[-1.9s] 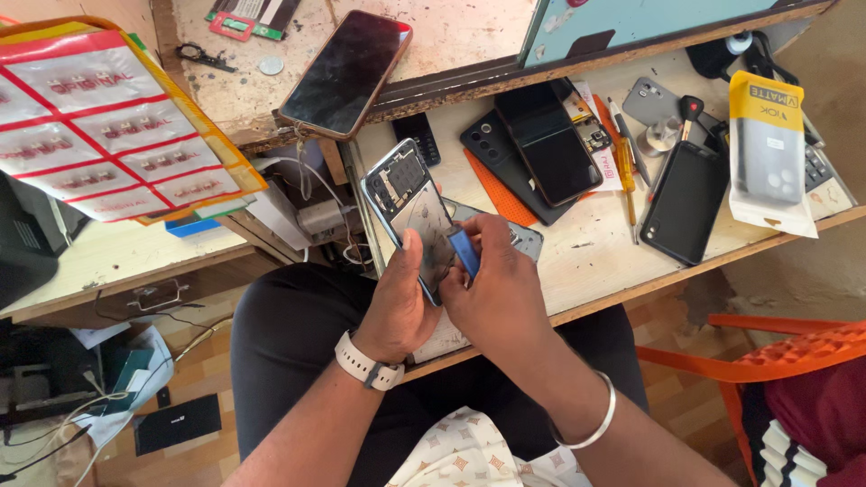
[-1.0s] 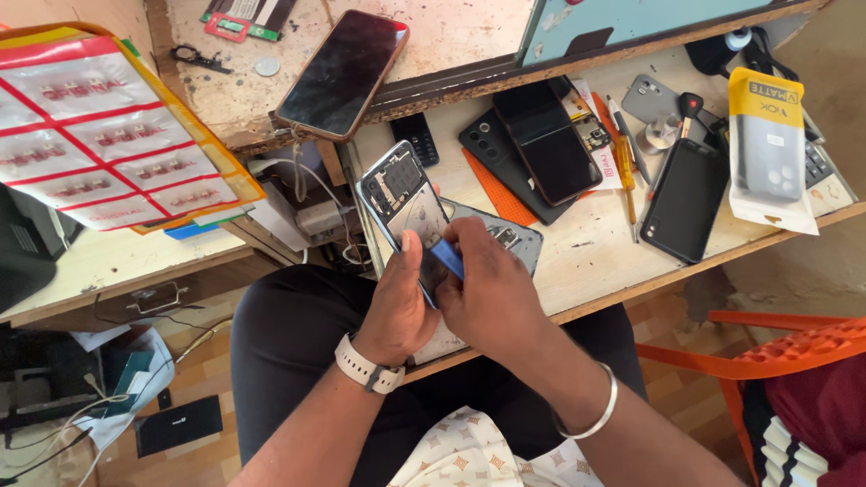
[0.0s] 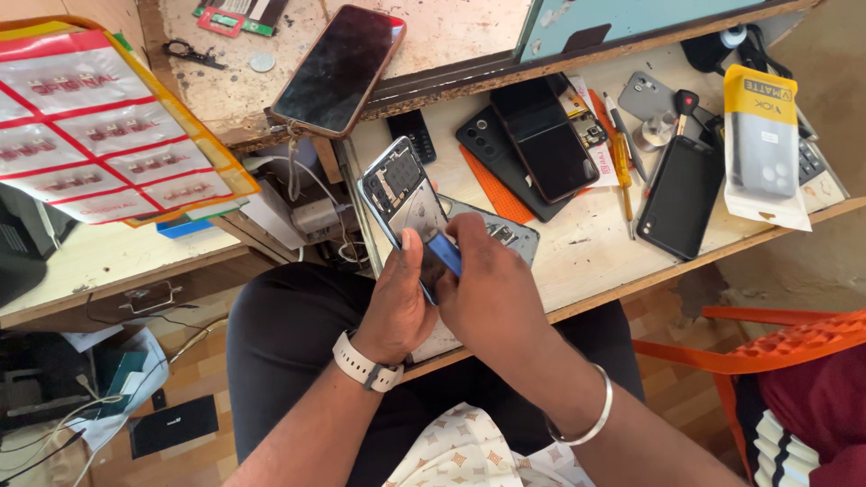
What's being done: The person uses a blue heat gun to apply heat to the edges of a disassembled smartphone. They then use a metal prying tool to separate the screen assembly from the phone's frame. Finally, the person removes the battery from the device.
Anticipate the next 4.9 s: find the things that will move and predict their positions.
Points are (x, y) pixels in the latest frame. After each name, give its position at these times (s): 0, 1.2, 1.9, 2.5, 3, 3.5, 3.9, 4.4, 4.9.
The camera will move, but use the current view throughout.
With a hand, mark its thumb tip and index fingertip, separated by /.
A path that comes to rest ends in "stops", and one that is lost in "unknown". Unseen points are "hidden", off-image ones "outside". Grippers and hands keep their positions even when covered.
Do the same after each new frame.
disassembled smartphone with exposed internals: (413, 214) (408, 216) (400, 224) stops
blue pen-shaped tool: (447, 254) (453, 240) (502, 250) (522, 271) (521, 273) stops
left hand: (403, 234)/(440, 197) (396, 235)/(435, 196) (380, 231)/(424, 195) (369, 228)/(424, 192) (369, 225)/(424, 191) (376, 229)/(426, 193) stops
right hand: (445, 272)/(454, 234) (443, 267)/(456, 234) (471, 257)/(477, 260) (523, 287)/(546, 257) (522, 287)/(545, 260) (520, 287)/(545, 260) (521, 286)/(546, 259) (513, 290)/(540, 259) (514, 293)/(541, 261)

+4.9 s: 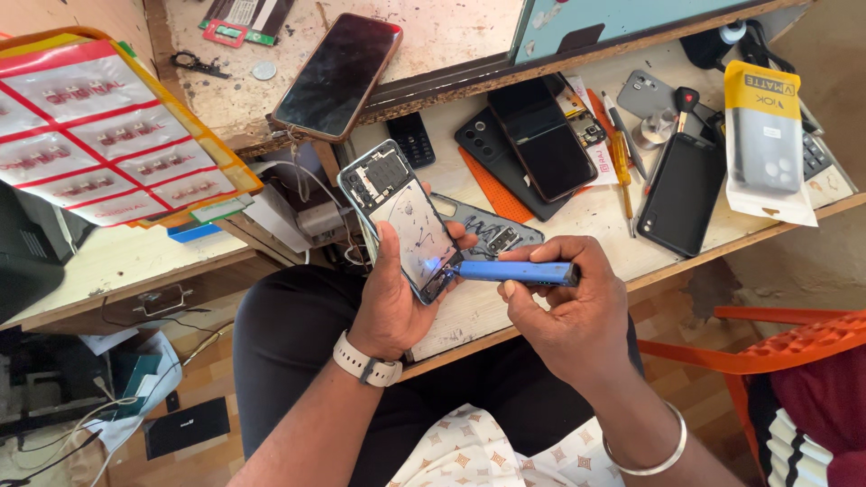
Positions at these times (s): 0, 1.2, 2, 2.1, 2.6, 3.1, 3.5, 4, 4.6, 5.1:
blue pen-shaped tool: (516, 272) (546, 263) (532, 268) (532, 267) (518, 262) (517, 267) (519, 264) (523, 261) (523, 257) (555, 243)
right hand: (512, 288)/(538, 256) (540, 277)/(569, 249) (525, 282)/(555, 255) (526, 283)/(554, 254) (512, 274)/(544, 246) (510, 279)/(542, 256) (509, 274)/(544, 251) (515, 274)/(546, 247) (514, 270)/(546, 244) (547, 254)/(579, 232)

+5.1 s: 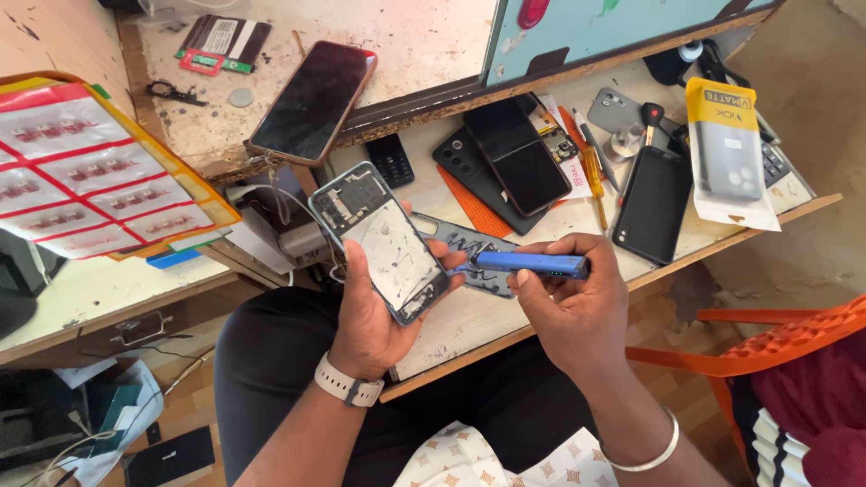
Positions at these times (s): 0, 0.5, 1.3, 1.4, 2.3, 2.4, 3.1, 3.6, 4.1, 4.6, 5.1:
blue pen-shaped tool: (530, 262) (520, 286) (505, 300) (516, 302) (500, 306) (497, 307) (486, 309) (486, 310) (487, 311) (489, 312) (523, 285)
left hand: (342, 243)/(409, 209) (338, 251)/(415, 214) (340, 251)/(410, 216) (337, 251)/(407, 216) (334, 250)/(407, 215) (334, 249)/(408, 213) (338, 246)/(407, 208) (334, 244)/(406, 208) (337, 245)/(407, 209) (335, 246)/(405, 209) (324, 248)/(398, 211)
right hand: (523, 273)/(552, 250) (512, 298)/(542, 276) (500, 309)/(528, 292) (508, 308)/(540, 292) (498, 322)/(524, 294) (494, 322)/(518, 294) (479, 323)/(505, 299) (479, 322)/(505, 300) (480, 325)/(506, 301) (482, 324)/(508, 300) (518, 295)/(550, 276)

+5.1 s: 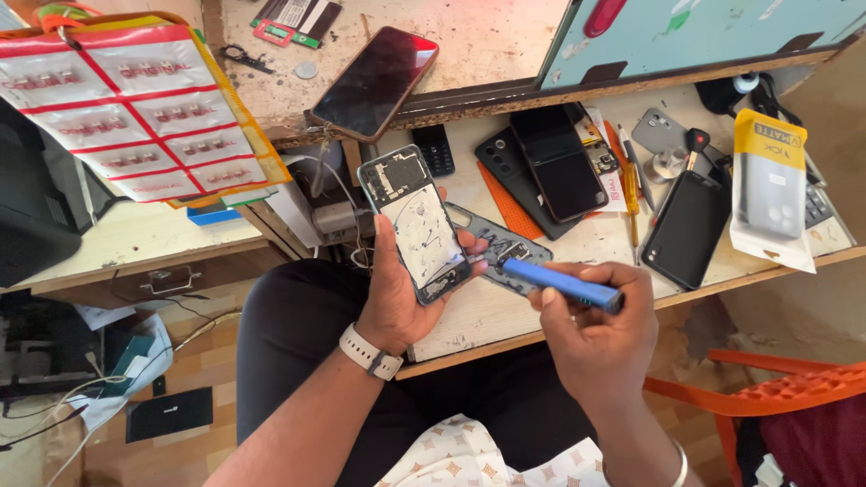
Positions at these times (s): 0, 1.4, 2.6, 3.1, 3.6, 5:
blue pen-shaped tool: (559, 281) (541, 299) (503, 313) (504, 313) (505, 315) (551, 286)
left hand: (374, 217)/(444, 194) (390, 220)/(454, 202) stops
right hand: (552, 290)/(587, 275) (537, 313)/(568, 290) (495, 323)/(522, 303) (496, 323)/(525, 305) (498, 326)/(525, 308) (543, 293)/(574, 277)

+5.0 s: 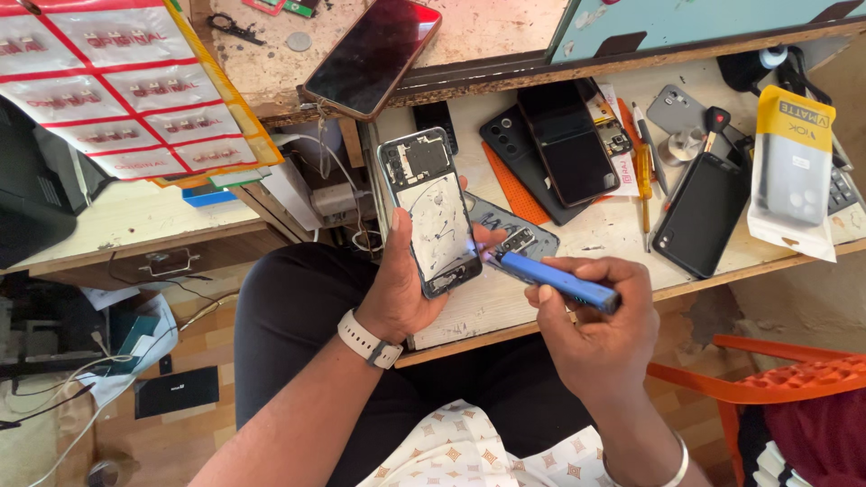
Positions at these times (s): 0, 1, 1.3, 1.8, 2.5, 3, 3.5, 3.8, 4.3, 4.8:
blue pen-shaped tool: (558, 280) (544, 359) (467, 312) (508, 290) (557, 247) (630, 289) (533, 295) (505, 301) (480, 319) (479, 318)
left hand: (391, 211)/(463, 186) (383, 206)/(459, 183) (379, 207)/(458, 183) (382, 201)/(457, 184) (374, 200)/(456, 182) (360, 212)/(469, 187) (376, 213)/(467, 187) stops
right hand: (549, 288)/(583, 271) (568, 263)/(549, 261) (444, 304)/(450, 279) (484, 282)/(497, 273) (521, 237)/(544, 246) (718, 228)/(659, 257) (533, 310)/(563, 281) (503, 318)/(535, 288) (473, 329)/(507, 312) (468, 327)/(502, 313)

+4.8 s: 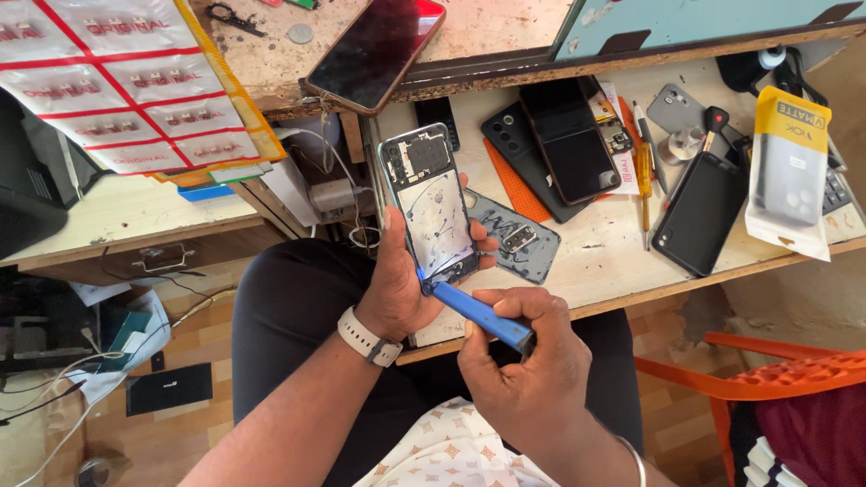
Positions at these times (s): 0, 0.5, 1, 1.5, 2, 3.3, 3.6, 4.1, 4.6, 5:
disassembled smartphone with exposed internals: (428, 207) (427, 205) (428, 206) (431, 206) (430, 207) (440, 211) (446, 213) (442, 214) (429, 209) (429, 206)
blue pen-shaped tool: (480, 314) (481, 314) (483, 315) (486, 318) (488, 321) (481, 297) (463, 296) (448, 303) (550, 239) (572, 241)
left hand: (380, 208)/(465, 181) (384, 206)/(466, 183) (384, 207)/(465, 181) (386, 210)/(467, 180) (390, 207)/(466, 181) (397, 213)/(470, 189) (410, 217)/(477, 200) (414, 217)/(473, 202) (382, 198)/(460, 182) (377, 198)/(464, 180)
right hand: (469, 323)/(504, 309) (470, 323)/(506, 308) (471, 324)/(508, 307) (471, 328)/(512, 310) (474, 329)/(510, 311) (458, 300)/(470, 266) (451, 301)/(462, 252) (445, 308)/(451, 268) (528, 242)/(528, 239) (579, 217)/(565, 232)

